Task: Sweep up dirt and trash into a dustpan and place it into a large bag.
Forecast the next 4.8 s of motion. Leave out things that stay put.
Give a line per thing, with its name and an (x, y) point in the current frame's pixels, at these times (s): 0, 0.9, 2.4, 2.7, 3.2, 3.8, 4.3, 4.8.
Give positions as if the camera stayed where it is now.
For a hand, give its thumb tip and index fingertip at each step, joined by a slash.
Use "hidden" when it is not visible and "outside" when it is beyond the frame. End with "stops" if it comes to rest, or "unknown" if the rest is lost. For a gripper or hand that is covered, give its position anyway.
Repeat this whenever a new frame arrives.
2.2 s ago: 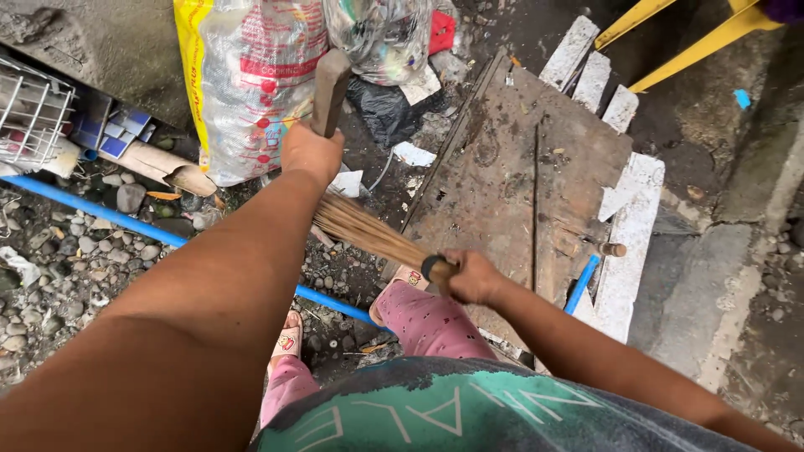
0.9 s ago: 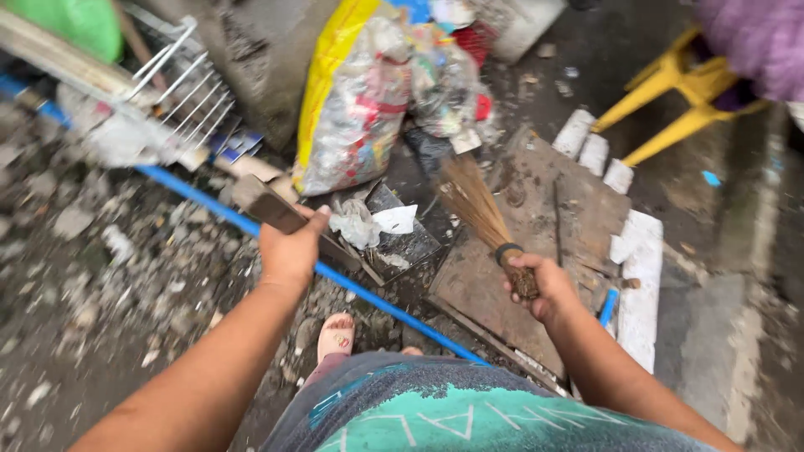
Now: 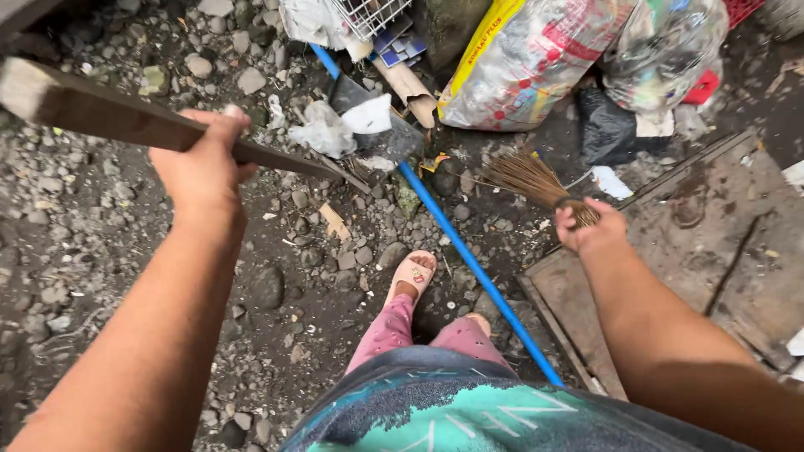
stick broom: (543, 188) (459, 169) (432, 151) (400, 146) (414, 128) (401, 169) (396, 151) (431, 161)
metal dustpan with long wooden handle: (362, 141) (352, 81) (326, 78) (311, 76) (313, 84) (301, 94) (294, 97) (297, 103)
left hand: (237, 108)/(230, 123) (177, 64)/(167, 82) (169, 72)/(169, 90) (158, 72)/(158, 90) (165, 81)/(168, 98) (162, 99)/(161, 112) (159, 103)/(161, 119) (156, 109)/(158, 127)
right hand: (586, 197)/(563, 203) (479, 185)/(469, 188) (455, 162)/(449, 167) (397, 155)/(395, 159) (401, 129)/(399, 136) (363, 203)/(370, 205) (373, 161)/(377, 166) (385, 178)/(398, 181)

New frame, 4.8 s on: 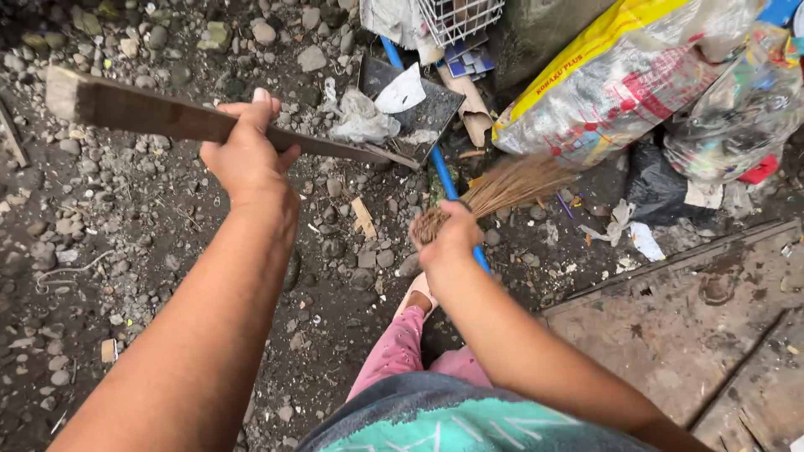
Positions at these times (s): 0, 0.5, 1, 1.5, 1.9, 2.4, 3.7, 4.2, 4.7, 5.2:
stick broom: (496, 193) (475, 183) (495, 200) (533, 237) (531, 220) (616, 282) (718, 307) (722, 280) (660, 288) (678, 249)
metal dustpan with long wooden handle: (400, 116) (391, 122) (385, 130) (424, 124) (463, 138) (512, 187) (616, 233) (609, 230) stops
left hand: (261, 93)/(259, 111) (260, 102)/(259, 120) (254, 107)/(252, 124) (289, 87)/(287, 107) (329, 94)/(325, 114) (394, 143)/(382, 159) (680, 158)/(642, 151) (703, 155)/(675, 146) (685, 157)/(663, 143) (696, 157)/(670, 142)
right hand: (447, 200)/(456, 205) (458, 183)/(457, 185) (493, 209)/(492, 210) (549, 266)/(540, 263) (585, 242)/(567, 245) (664, 321)/(633, 311) (704, 355)/(697, 352) (708, 319)/(720, 316) (693, 383)/(690, 345) (688, 310)/(700, 301)

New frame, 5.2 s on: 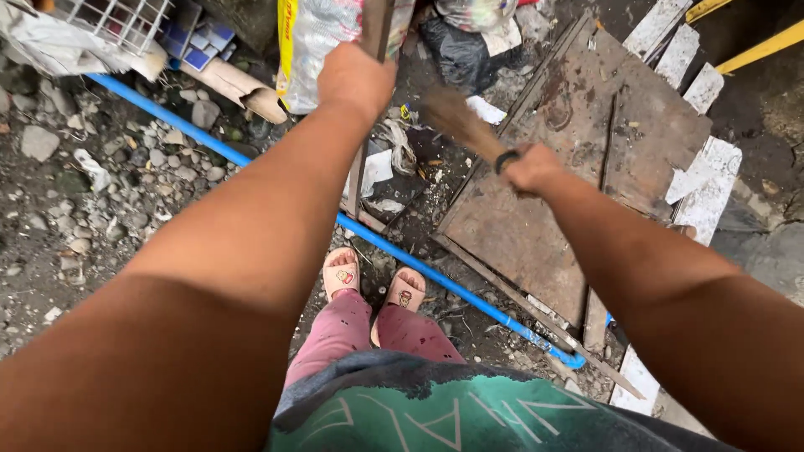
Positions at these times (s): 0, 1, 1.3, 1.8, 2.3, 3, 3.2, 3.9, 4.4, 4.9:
stick broom: (472, 132) (418, 125) (455, 126) (443, 153) (505, 146) (404, 220) (438, 213) (459, 184) (427, 194) (495, 193)
metal dustpan with long wooden handle: (377, 178) (367, 186) (371, 176) (370, 175) (373, 171) (375, 177) (377, 182) (370, 161) (360, 142) (354, 129)
left hand: (393, 60)/(369, 55) (388, 67)/(369, 74) (386, 61)/(366, 67) (388, 57)/(366, 57) (418, 59)/(391, 46) (409, 102)/(383, 97) (412, 101)/(380, 100) (417, 51)/(388, 37) (344, 31)/(336, 29) (202, 64)/(200, 53)
right hand: (506, 183)/(516, 165) (455, 158)/(455, 142) (516, 147)/(505, 131) (500, 188)/(500, 181) (554, 199)/(556, 165) (431, 291)/(436, 247) (491, 280)/(492, 246) (484, 230)/(485, 220) (491, 277)/(491, 235) (535, 276)/(552, 259)

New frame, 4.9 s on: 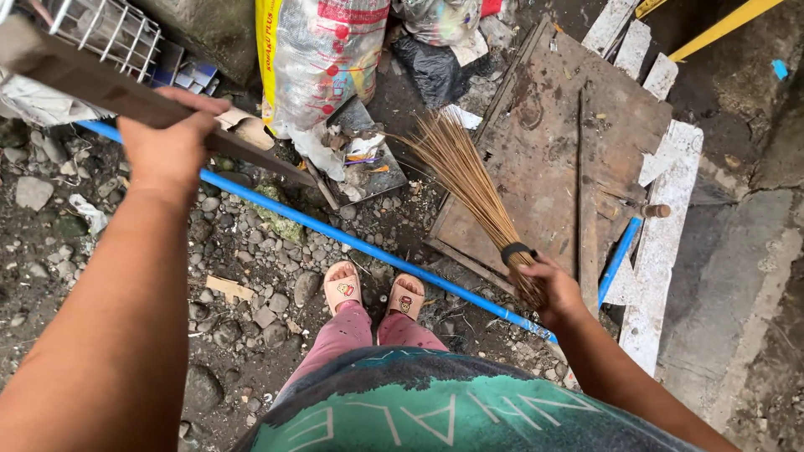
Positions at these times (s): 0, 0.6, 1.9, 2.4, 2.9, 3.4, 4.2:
stick broom: (477, 198) (428, 211) (531, 136) (462, 196) (471, 198) (436, 236) (432, 226)
metal dustpan with long wooden handle: (348, 158) (307, 190) (387, 185) (407, 181) (407, 187) (372, 205) (373, 205)
left hand: (212, 118)/(211, 109) (125, 150)/(114, 142) (354, 103)/(346, 103) (436, 83)/(428, 73) (432, 91)/(425, 83) (348, 130)/(337, 134) (385, 112)/(364, 114)
right hand: (522, 269)/(536, 252) (481, 236)/(469, 243) (551, 177)/(552, 173) (494, 249)/(497, 221) (494, 246)/(496, 223) (493, 304)/(490, 267) (503, 279)/(488, 249)

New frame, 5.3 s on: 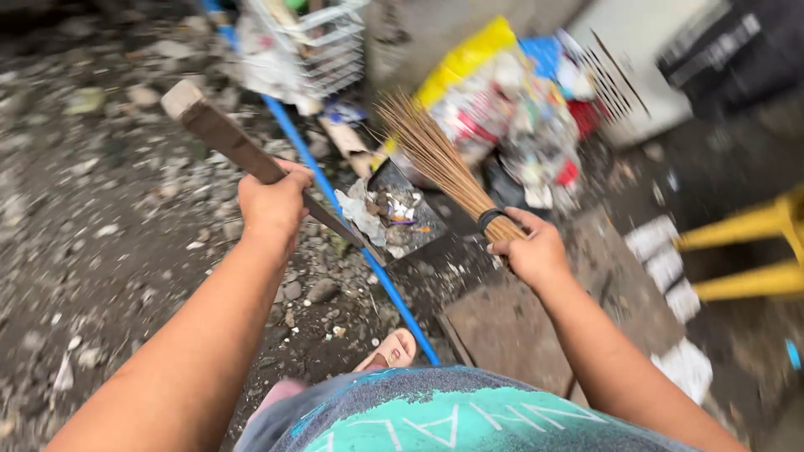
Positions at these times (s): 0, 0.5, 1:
stick broom: (450, 171) (228, 227) (80, 339)
metal dustpan with long wooden handle: (383, 220) (120, 350) outside
left hand: (306, 174)/(306, 174) (5, 334)/outside outside
right hand: (494, 250)/(508, 212) (314, 258)/(308, 218) (141, 305)/(131, 279)

